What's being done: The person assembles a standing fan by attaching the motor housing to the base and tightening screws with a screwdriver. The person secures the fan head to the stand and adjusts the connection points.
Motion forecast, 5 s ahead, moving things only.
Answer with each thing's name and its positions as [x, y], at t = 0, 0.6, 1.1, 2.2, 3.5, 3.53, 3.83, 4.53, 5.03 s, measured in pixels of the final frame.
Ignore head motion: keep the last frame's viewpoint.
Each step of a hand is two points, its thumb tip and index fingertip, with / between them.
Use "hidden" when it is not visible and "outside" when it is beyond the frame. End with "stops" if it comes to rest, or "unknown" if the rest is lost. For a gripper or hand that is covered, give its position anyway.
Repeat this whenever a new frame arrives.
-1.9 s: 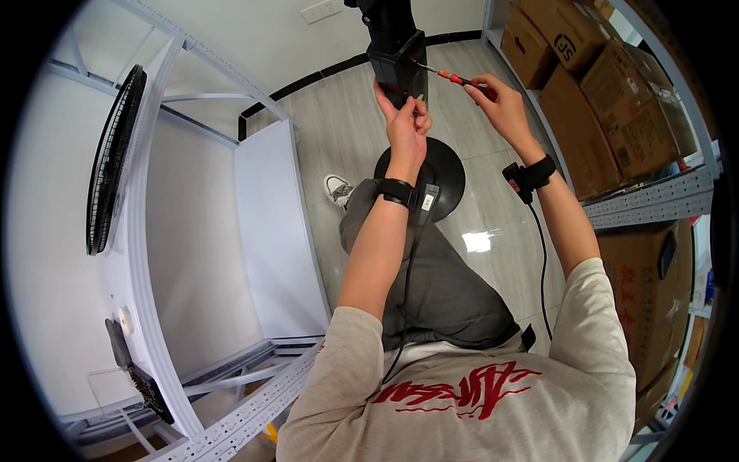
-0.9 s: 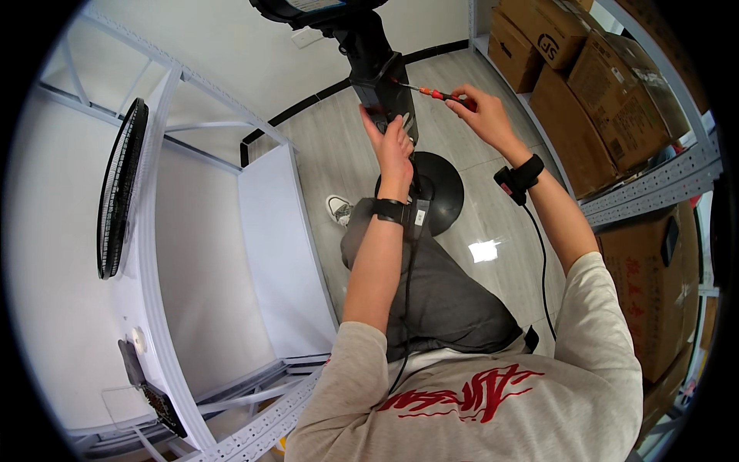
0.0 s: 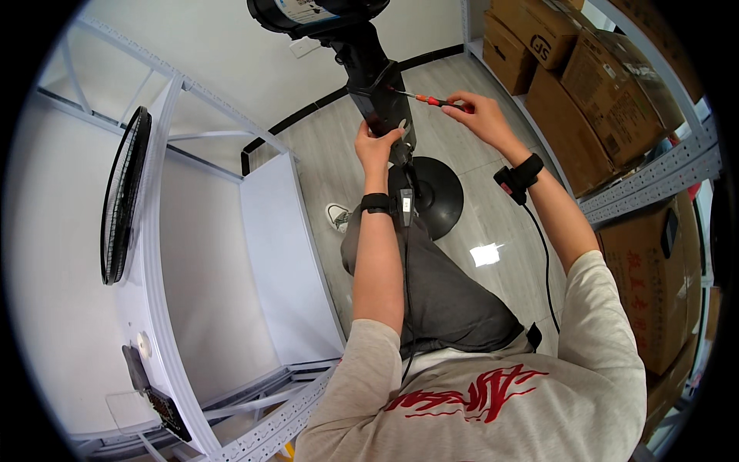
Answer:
right hand: [447, 109]/[452, 102] [447, 107]/[448, 110] [448, 110]/[448, 110] [449, 112]/[444, 109] [449, 106]/[440, 118] [449, 105]/[438, 122] [439, 112]/[452, 113] [462, 105]/[463, 132] [452, 119]/[464, 123]

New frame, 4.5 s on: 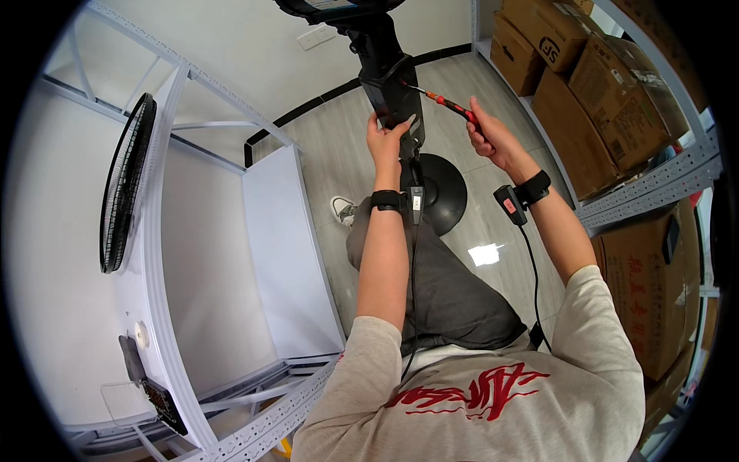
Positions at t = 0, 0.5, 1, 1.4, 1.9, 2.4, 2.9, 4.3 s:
right hand: [471, 102]/[471, 129] [461, 116]/[472, 120] [465, 112]/[467, 110] [461, 112]/[466, 108] [464, 106]/[466, 96] [465, 102]/[469, 93] [468, 100]/[472, 89] [463, 105]/[467, 95]

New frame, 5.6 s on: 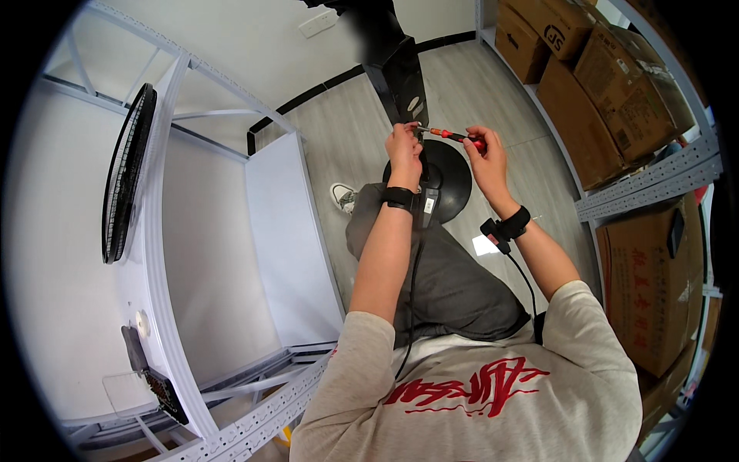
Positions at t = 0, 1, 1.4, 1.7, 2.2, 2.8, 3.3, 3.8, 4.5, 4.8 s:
red and black screwdriver: [448, 135] [430, 136] stops
left hand: [402, 123]/[414, 124] [393, 125]/[390, 108] [393, 126]/[391, 108] [395, 125]/[392, 107] [395, 126]/[390, 109] [395, 126]/[390, 109] [394, 126]/[390, 109] [399, 126]/[389, 110] [426, 123]/[390, 110] [422, 123]/[387, 111]
right hand: [467, 141]/[470, 130] [443, 144]/[443, 142] [443, 150]/[443, 139] [442, 151]/[439, 145] [445, 149]/[444, 140] [442, 151]/[443, 140] [438, 147]/[439, 148] [438, 150]/[439, 137] [446, 137]/[442, 135] [456, 136]/[443, 159]

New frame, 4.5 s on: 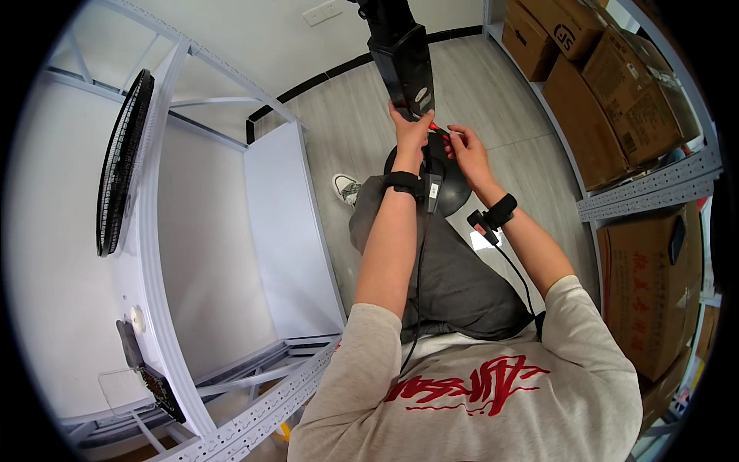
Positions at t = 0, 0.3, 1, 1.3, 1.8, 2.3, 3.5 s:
right hand: [452, 131]/[447, 128] [462, 130]/[448, 154] [456, 139]/[455, 160] [455, 142]/[454, 162] [457, 143]/[457, 165] [453, 141]/[457, 158] [452, 144]/[459, 159]

